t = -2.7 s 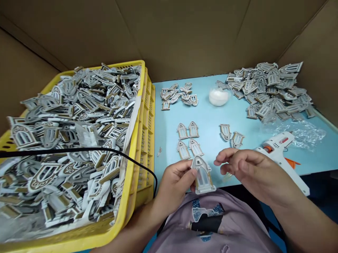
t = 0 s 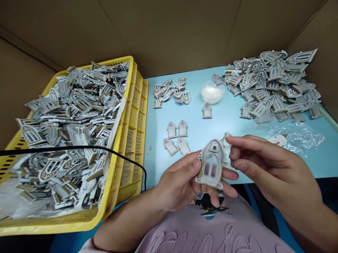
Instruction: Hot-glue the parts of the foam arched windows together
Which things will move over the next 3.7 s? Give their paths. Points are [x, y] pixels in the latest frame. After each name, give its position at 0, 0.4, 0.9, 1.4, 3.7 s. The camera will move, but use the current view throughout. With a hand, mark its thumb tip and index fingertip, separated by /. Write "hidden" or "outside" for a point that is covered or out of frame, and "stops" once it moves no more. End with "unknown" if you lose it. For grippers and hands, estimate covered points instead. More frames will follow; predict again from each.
left hand: [205, 161]/[227, 159] [210, 171]/[228, 162] [210, 175]/[229, 163] [199, 169]/[218, 158] [201, 159]/[220, 160]
right hand: [235, 159]/[229, 142] [234, 185]/[219, 188] [230, 188]/[228, 195] [240, 190]/[224, 191] [248, 183]/[244, 160]

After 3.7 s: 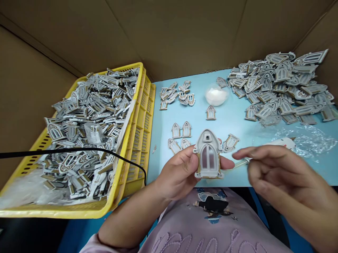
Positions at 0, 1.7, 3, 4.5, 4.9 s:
white and gold foam arched window: [208, 155] [216, 124] stops
white and gold foam arched window: [230, 143] [230, 143] [228, 143] [231, 152] [230, 150]
left hand: [200, 154]/[220, 157] [231, 148]/[218, 137] [227, 153]/[222, 137] [229, 157]/[222, 158] [228, 161]/[224, 158]

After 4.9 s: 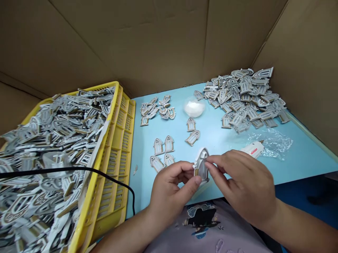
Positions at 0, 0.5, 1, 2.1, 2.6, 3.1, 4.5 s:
white and gold foam arched window: [201, 167] [202, 167] [203, 167] [204, 173] [206, 175] [183, 134] hidden
left hand: [201, 177]/[198, 175] [200, 168]/[195, 170] [205, 173]/[197, 172] [205, 180]/[196, 179] [202, 181]/[198, 178] [185, 134]/[182, 140] [206, 130]/[201, 125]
right hand: [211, 163]/[209, 165] [220, 153]/[223, 165] [216, 164]/[211, 165] [213, 161]/[214, 167] [225, 165]/[218, 150] [255, 165]/[253, 169] [279, 164]/[276, 171]

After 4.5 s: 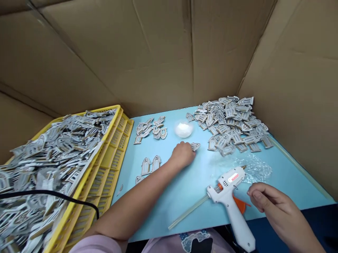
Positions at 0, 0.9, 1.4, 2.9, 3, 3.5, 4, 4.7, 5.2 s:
left hand: [193, 151]/[190, 145] [257, 198]/[247, 192] [220, 190]/[254, 201] [169, 153]/[195, 157] [160, 159]/[195, 153] [123, 181]/[162, 152] outside outside/[163, 231] outside
right hand: [252, 193]/[252, 201] [303, 182]/[243, 162] outside/[227, 218] unknown

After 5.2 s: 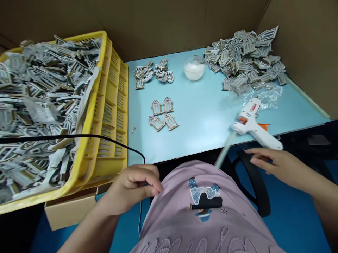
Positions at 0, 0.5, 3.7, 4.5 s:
left hand: [165, 188]/[165, 192] [170, 178]/[170, 187] [182, 130]/[173, 113] [186, 139]/[177, 121]
right hand: [251, 161]/[243, 155] [233, 146]/[230, 146] [193, 95]/[186, 93] [165, 86]/[161, 82]

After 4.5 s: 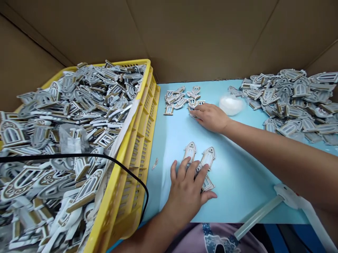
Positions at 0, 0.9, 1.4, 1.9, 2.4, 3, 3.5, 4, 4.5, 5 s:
white and orange hot glue gun: [298, 199] [301, 190] outside outside outside outside outside outside outside outside
left hand: [219, 198]/[208, 167] [241, 203]/[239, 170] [278, 145]/[274, 148] [286, 156]/[287, 153] [290, 161]/[297, 162] [274, 169]/[276, 176] [280, 171]/[284, 179] [283, 166]/[290, 175] [278, 164]/[283, 168] [280, 164]/[285, 169]
right hand: [197, 118]/[192, 113] [301, 210]/[310, 198] outside outside outside outside/[319, 245] unknown

